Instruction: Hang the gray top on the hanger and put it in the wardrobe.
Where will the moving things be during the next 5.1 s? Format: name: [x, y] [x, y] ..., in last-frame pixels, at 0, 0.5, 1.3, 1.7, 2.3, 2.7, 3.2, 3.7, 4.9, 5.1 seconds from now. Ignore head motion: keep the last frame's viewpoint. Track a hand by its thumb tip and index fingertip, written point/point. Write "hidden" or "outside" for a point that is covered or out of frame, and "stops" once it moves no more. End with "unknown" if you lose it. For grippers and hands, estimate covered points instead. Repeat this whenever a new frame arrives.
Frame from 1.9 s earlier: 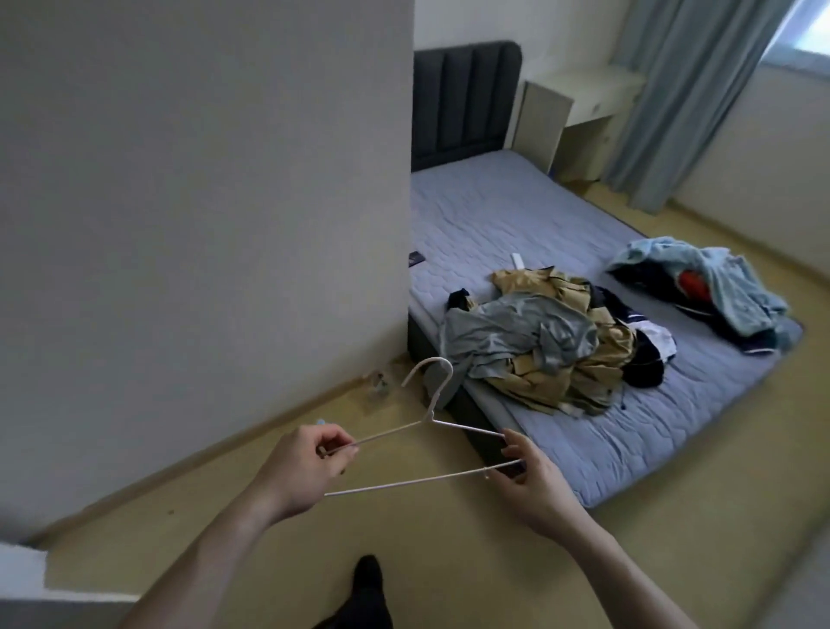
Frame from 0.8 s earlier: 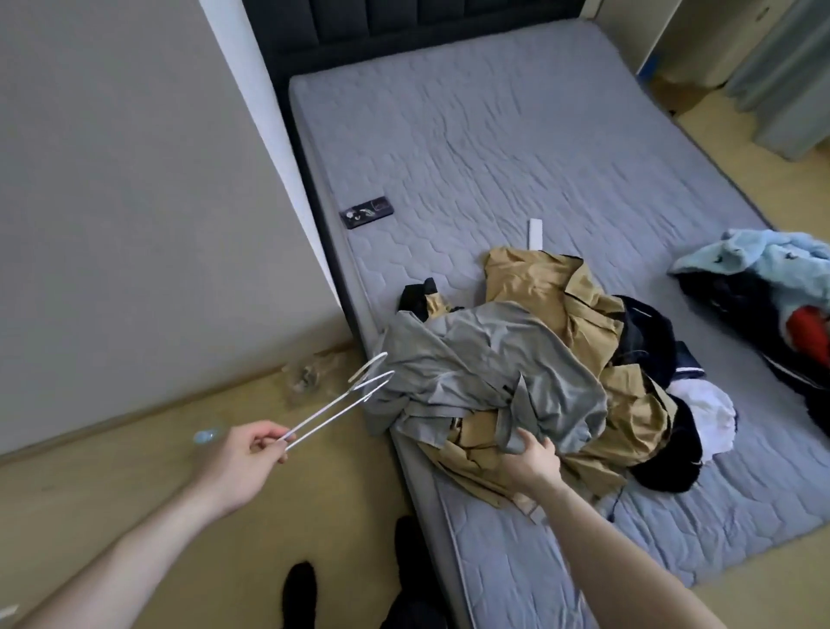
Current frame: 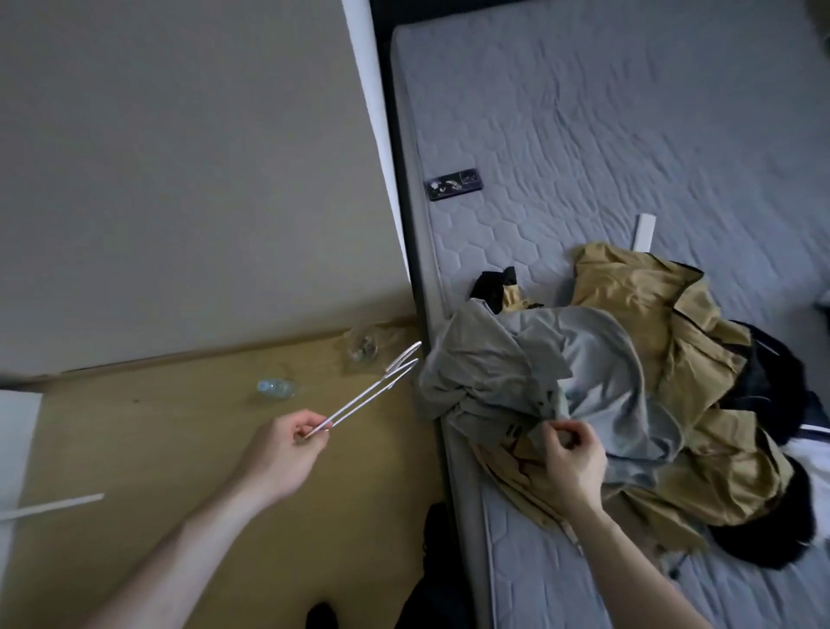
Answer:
white wire hanger: [363, 397] [6, 519] outside hidden hidden outside hidden hidden hidden hidden
gray button-up shirt: [545, 383] outside outside outside outside outside outside outside outside outside
left hand: [325, 433]/[333, 435] outside outside unknown
right hand: [548, 430]/[553, 430] outside unknown

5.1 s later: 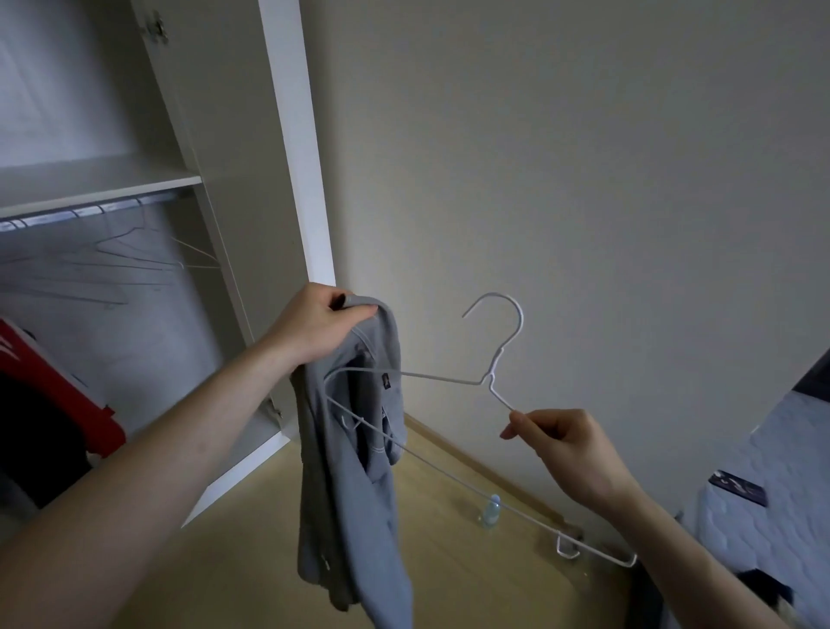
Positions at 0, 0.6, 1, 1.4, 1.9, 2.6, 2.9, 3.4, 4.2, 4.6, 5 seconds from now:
white wire hanger: [473, 421] [457, 428] [502, 401] [500, 399] [523, 359] [446, 366] [456, 281] [474, 267] [182, 302] [136, 260] [88, 232]
gray button-up shirt: [353, 460] [390, 473] [405, 446] [409, 440] [400, 456] [423, 451] [451, 430] [462, 383] [259, 409] [200, 394] [179, 357]
left hand: [374, 306]/[344, 327] [451, 308]/[440, 329] [433, 450]/[447, 425] [455, 315]/[441, 314] [447, 287]/[444, 298] [378, 318]/[366, 330] [399, 290]/[401, 302] [414, 278]/[427, 289] [171, 328]/[186, 333] [124, 306]/[131, 282] [103, 285]/[112, 272]
right hand: [515, 410]/[505, 437] [498, 421]/[495, 458] [536, 394]/[530, 442] [536, 396]/[525, 434] [496, 490]/[514, 463] [601, 319]/[596, 334] [488, 402]/[501, 409] [587, 273]/[582, 245] [302, 312]/[302, 331] [229, 302]/[225, 314] [169, 281]/[155, 284]

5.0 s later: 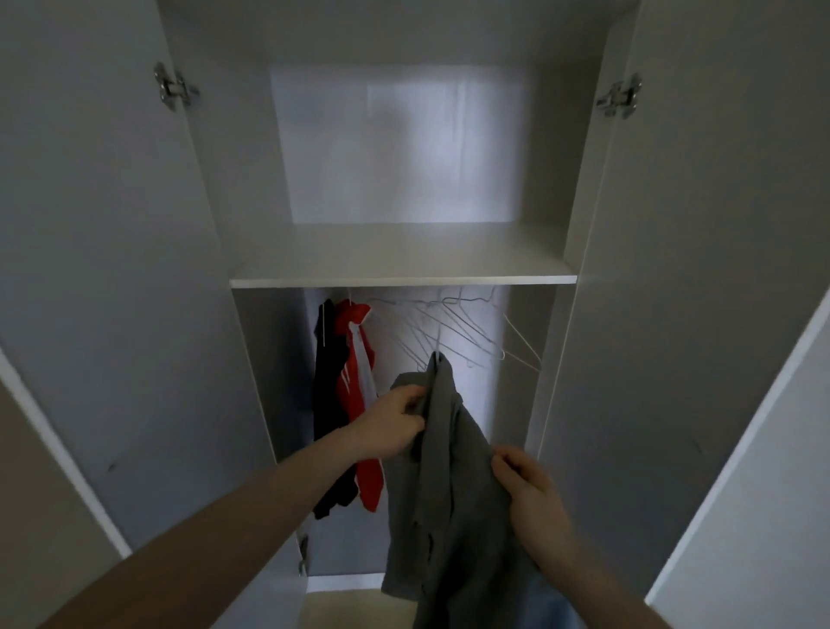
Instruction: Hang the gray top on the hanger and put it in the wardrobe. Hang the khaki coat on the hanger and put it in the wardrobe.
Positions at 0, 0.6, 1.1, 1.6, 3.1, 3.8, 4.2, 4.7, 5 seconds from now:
white wire hanger: [437, 353] [406, 314] [384, 305] [383, 299] hidden hidden hidden hidden hidden
gray button-up shirt: [454, 506] [421, 435] [390, 423] [392, 414] [378, 418] stops
white wire hanger: hidden hidden hidden hidden [412, 332] [408, 331] [409, 338] [398, 347] [410, 370]
left hand: [421, 421]/[437, 402] [349, 305]/[362, 292] [340, 260]/[334, 257] [345, 262]/[339, 260] stops
right hand: [491, 462]/[474, 466] [436, 386]/[424, 388] [403, 365]/[394, 366] [398, 353]/[390, 354] [418, 348]/[429, 341] [408, 347]/[407, 351] [411, 352]/[409, 355] [418, 391]/[417, 396] [441, 430]/[434, 440]

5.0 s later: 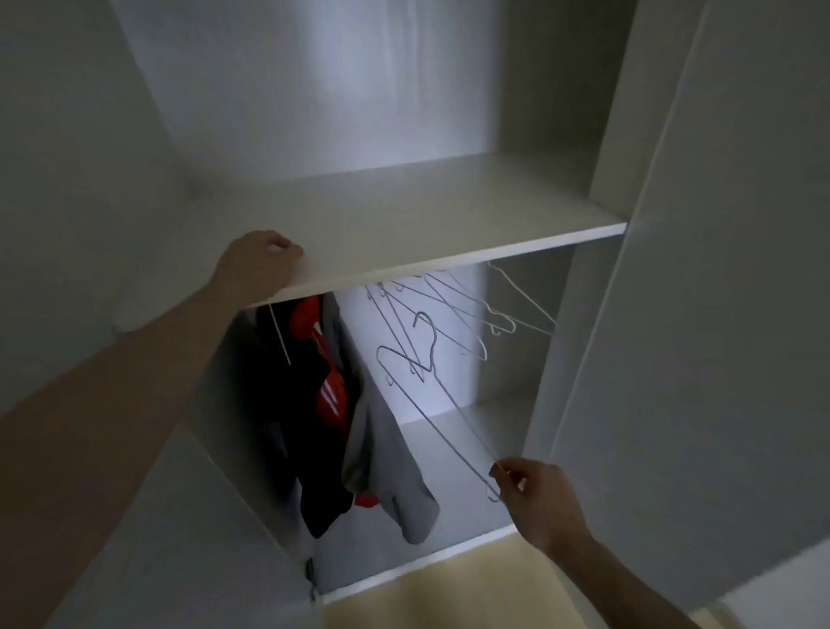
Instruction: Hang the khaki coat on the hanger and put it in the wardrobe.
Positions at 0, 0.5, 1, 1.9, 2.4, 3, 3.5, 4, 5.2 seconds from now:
white wire hanger: [434, 396] outside hidden hidden hidden hidden hidden hidden hidden
left hand: [298, 248]/[291, 249] [525, 496]/[545, 489] unknown
right hand: [496, 470]/[491, 487] outside unknown

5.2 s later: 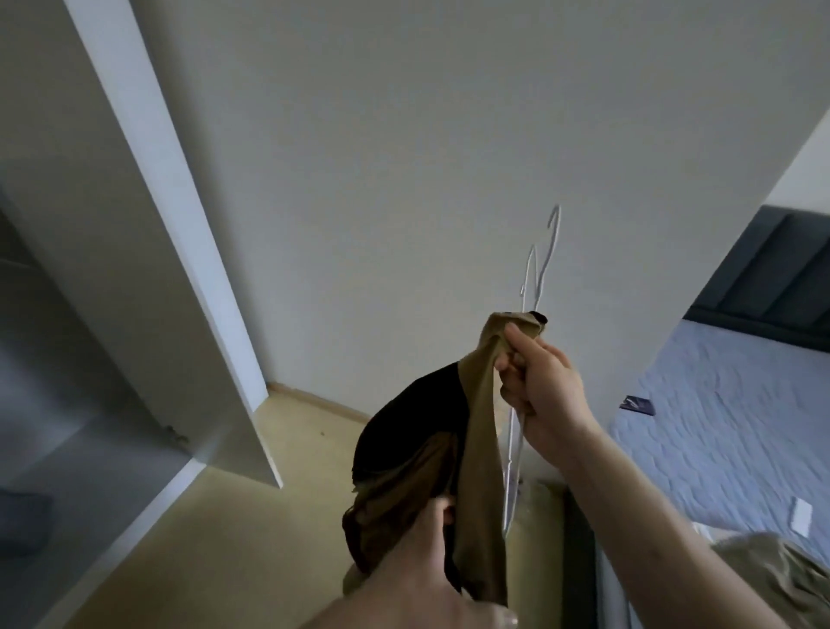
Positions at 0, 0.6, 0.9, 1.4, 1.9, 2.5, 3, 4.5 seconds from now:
white wire hanger: [525, 337] [552, 397] [579, 438] [488, 451] [448, 484] [408, 469] [436, 469] [387, 309]
khaki and black coat: [434, 473] [413, 506] [399, 499] [293, 520] [284, 516] [350, 512] [362, 519] [315, 429]
left hand: [488, 537]/[448, 484] [308, 454]/[314, 465] [329, 365]/[298, 390] [319, 363]/[299, 376] [310, 366]/[289, 387] [392, 341]/[382, 379] [418, 396]/[395, 423] [283, 234]/[305, 231]
right hand: [504, 328]/[513, 352] [531, 379]/[535, 401] [549, 412]/[549, 441] [537, 459]/[521, 470] [483, 451]/[479, 473] [427, 443]/[425, 466] [468, 435]/[451, 466] [423, 414]/[422, 408]

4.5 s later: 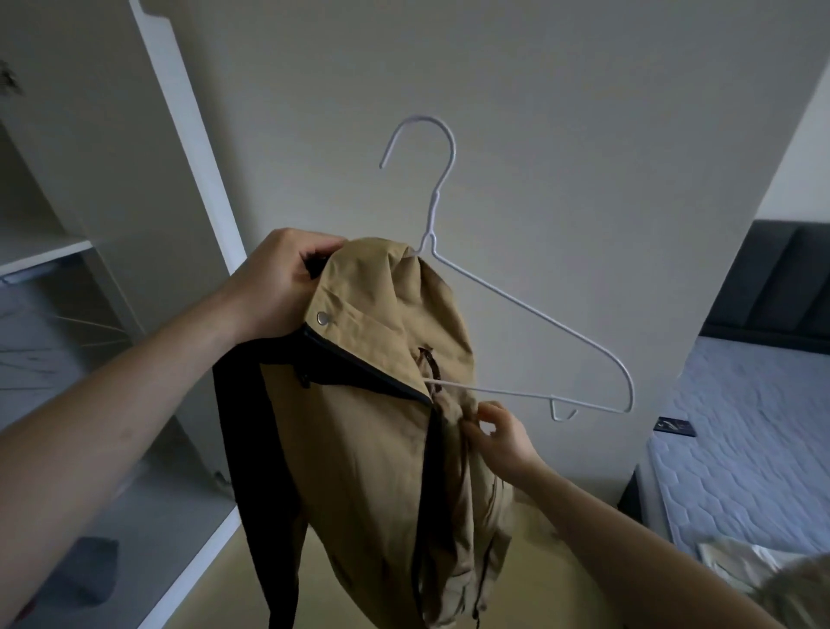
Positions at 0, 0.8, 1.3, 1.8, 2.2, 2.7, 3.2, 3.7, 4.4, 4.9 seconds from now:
white wire hanger: [434, 318] [375, 302] [387, 254] [374, 269] [303, 276] [176, 319] [33, 332] outside outside outside
khaki and black coat: [370, 441] [397, 415] [406, 389] [407, 401] [368, 414] [273, 450] [122, 453] [76, 431] [32, 401] [4, 422]
left hand: [361, 269]/[373, 267] [303, 304]/[305, 301] [314, 256]/[326, 280] [308, 277]/[314, 294] [316, 321]/[307, 330] [210, 389]/[216, 411] [93, 393]/[85, 413] [9, 382]/[8, 376] outside outside
right hand: [463, 423]/[461, 418] [440, 313]/[474, 317] [490, 311]/[494, 313] [482, 307]/[508, 323] [422, 332]/[445, 349] [314, 374]/[319, 388] [176, 380]/[169, 387] [89, 375]/[99, 386] [37, 373]/[42, 374] [1, 392]/[14, 399]

